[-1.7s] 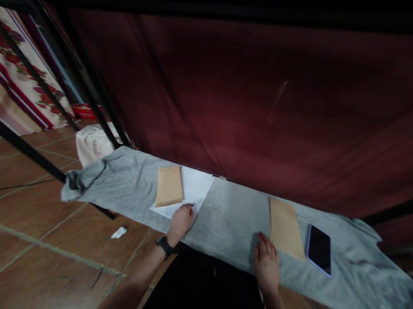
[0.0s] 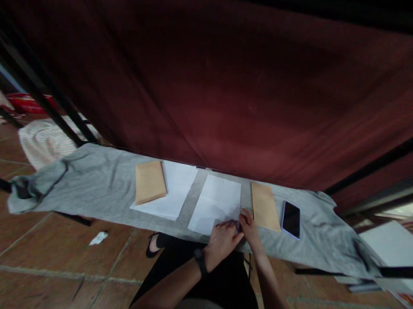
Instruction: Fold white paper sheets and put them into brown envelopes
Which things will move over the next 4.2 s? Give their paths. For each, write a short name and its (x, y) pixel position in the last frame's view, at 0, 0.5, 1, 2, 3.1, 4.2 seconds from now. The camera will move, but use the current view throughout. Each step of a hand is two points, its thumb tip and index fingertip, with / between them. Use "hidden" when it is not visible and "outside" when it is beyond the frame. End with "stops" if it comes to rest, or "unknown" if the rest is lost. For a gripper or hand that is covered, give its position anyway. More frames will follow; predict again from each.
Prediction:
white paper sheet: (217, 203) (217, 204) (219, 206) (217, 212) (218, 201) (218, 196)
left hand: (238, 233)/(235, 230) (213, 214)/(213, 202) (206, 229)/(205, 214) (186, 236)/(200, 231) (198, 207)/(195, 213) (201, 191)/(199, 194)
right hand: (241, 217)/(240, 209) (217, 219)/(218, 207) (232, 230)/(234, 216) (241, 248)/(230, 238) (237, 214)/(236, 217) (235, 198)/(238, 203)

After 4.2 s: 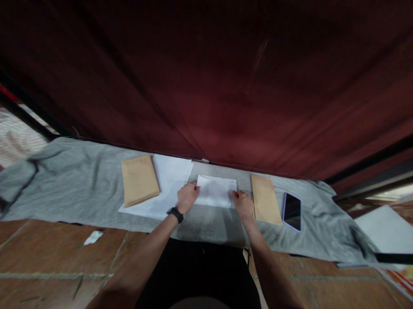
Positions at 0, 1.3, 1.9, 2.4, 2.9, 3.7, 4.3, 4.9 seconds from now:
white paper sheet: (216, 191) (217, 191) (216, 191) (215, 190) (216, 191) (217, 195) (215, 210) (215, 210)
left hand: (198, 188)/(195, 190) (200, 186)/(196, 185) (200, 185)/(198, 183) (228, 192)/(223, 182) (209, 190)/(202, 180) (206, 196)/(201, 185) (216, 216)/(213, 202) (210, 218)/(214, 203)
right hand: (234, 193)/(237, 198) (212, 193)/(213, 183) (225, 195)/(229, 186) (228, 197)/(229, 187) (227, 195)/(230, 187) (235, 202)/(233, 205) (238, 212)/(239, 206) (213, 205)/(212, 196)

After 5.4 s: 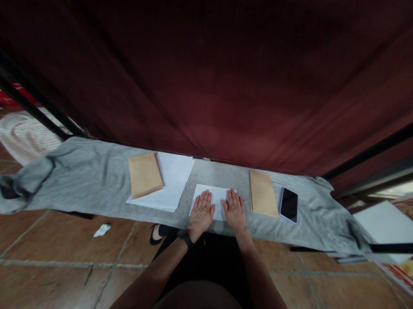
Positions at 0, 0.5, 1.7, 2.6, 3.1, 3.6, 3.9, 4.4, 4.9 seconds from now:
left hand: (213, 206)/(211, 194) (226, 202)/(221, 190) (205, 199)/(200, 187) (224, 220)/(221, 204) (202, 215)/(201, 201) (210, 209)/(211, 194) (213, 201)/(215, 190) (210, 201)/(206, 189) (210, 203)/(205, 190)
right hand: (224, 202)/(229, 192) (226, 203)/(230, 192) (209, 207)/(214, 196) (224, 212)/(230, 200) (225, 213)/(230, 200) (223, 207)/(225, 195) (214, 199)/(215, 190) (223, 204)/(228, 193) (227, 217)/(231, 204)

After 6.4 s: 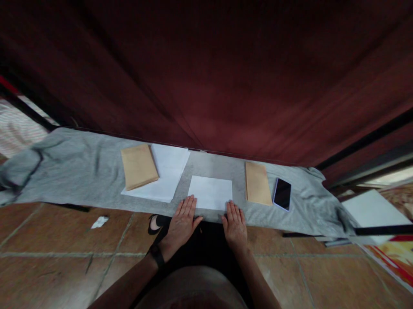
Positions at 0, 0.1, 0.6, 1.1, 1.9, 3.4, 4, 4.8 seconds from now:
white paper sheet: (210, 192) (210, 193) (210, 192) (211, 193) (210, 193) (214, 178) (209, 192) (207, 193)
left hand: (201, 217)/(197, 200) (201, 214)/(197, 199) (209, 196)/(211, 184) (203, 191)/(201, 180) (203, 191)/(201, 180) (211, 191)/(213, 182) (205, 202)/(203, 203) (209, 195)/(211, 185)
right hand: (224, 218)/(227, 204) (224, 217)/(227, 202) (211, 195)/(211, 186) (224, 191)/(227, 182) (218, 190)/(222, 180) (232, 188)/(227, 184) (227, 198)/(226, 195) (213, 190)/(211, 183)

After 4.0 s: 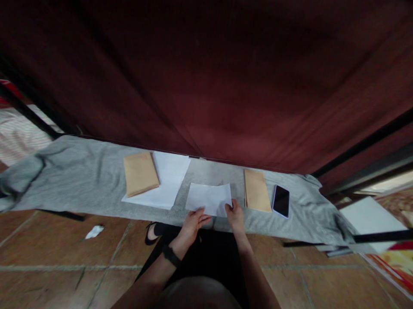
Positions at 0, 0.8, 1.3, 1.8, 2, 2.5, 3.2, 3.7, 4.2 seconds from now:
left hand: (205, 208)/(204, 210) (209, 202)/(211, 192) (203, 199)/(205, 188) (197, 200)/(192, 189) (198, 204)/(194, 191) (201, 218)/(202, 203) (200, 226)/(202, 209) (197, 229)/(196, 212) (207, 211)/(210, 198)
right hand: (227, 204)/(226, 202) (213, 197)/(211, 189) (208, 199)/(210, 190) (221, 202)/(226, 192) (222, 204)/(228, 194) (209, 213)/(212, 201) (211, 224)/(216, 208) (215, 229)/(221, 213) (213, 210)/(214, 198)

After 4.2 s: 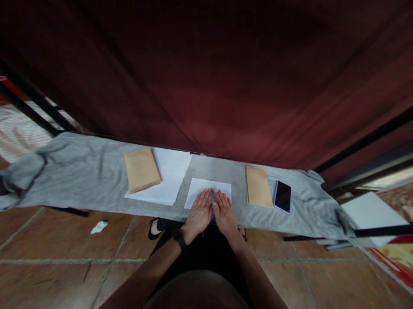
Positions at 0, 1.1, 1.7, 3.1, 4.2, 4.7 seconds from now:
white paper sheet: (209, 194) (209, 194) (208, 195) (207, 197) (213, 205) (214, 200)
left hand: (209, 207)/(211, 194) (209, 193)/(211, 182) (200, 192)/(197, 182) (210, 217)/(210, 203) (194, 214)/(207, 209) (200, 211)/(201, 213)
right hand: (215, 206)/(216, 194) (210, 190)/(210, 182) (219, 192)/(224, 183) (225, 206)/(228, 213) (235, 227)/(225, 213) (230, 214)/(226, 216)

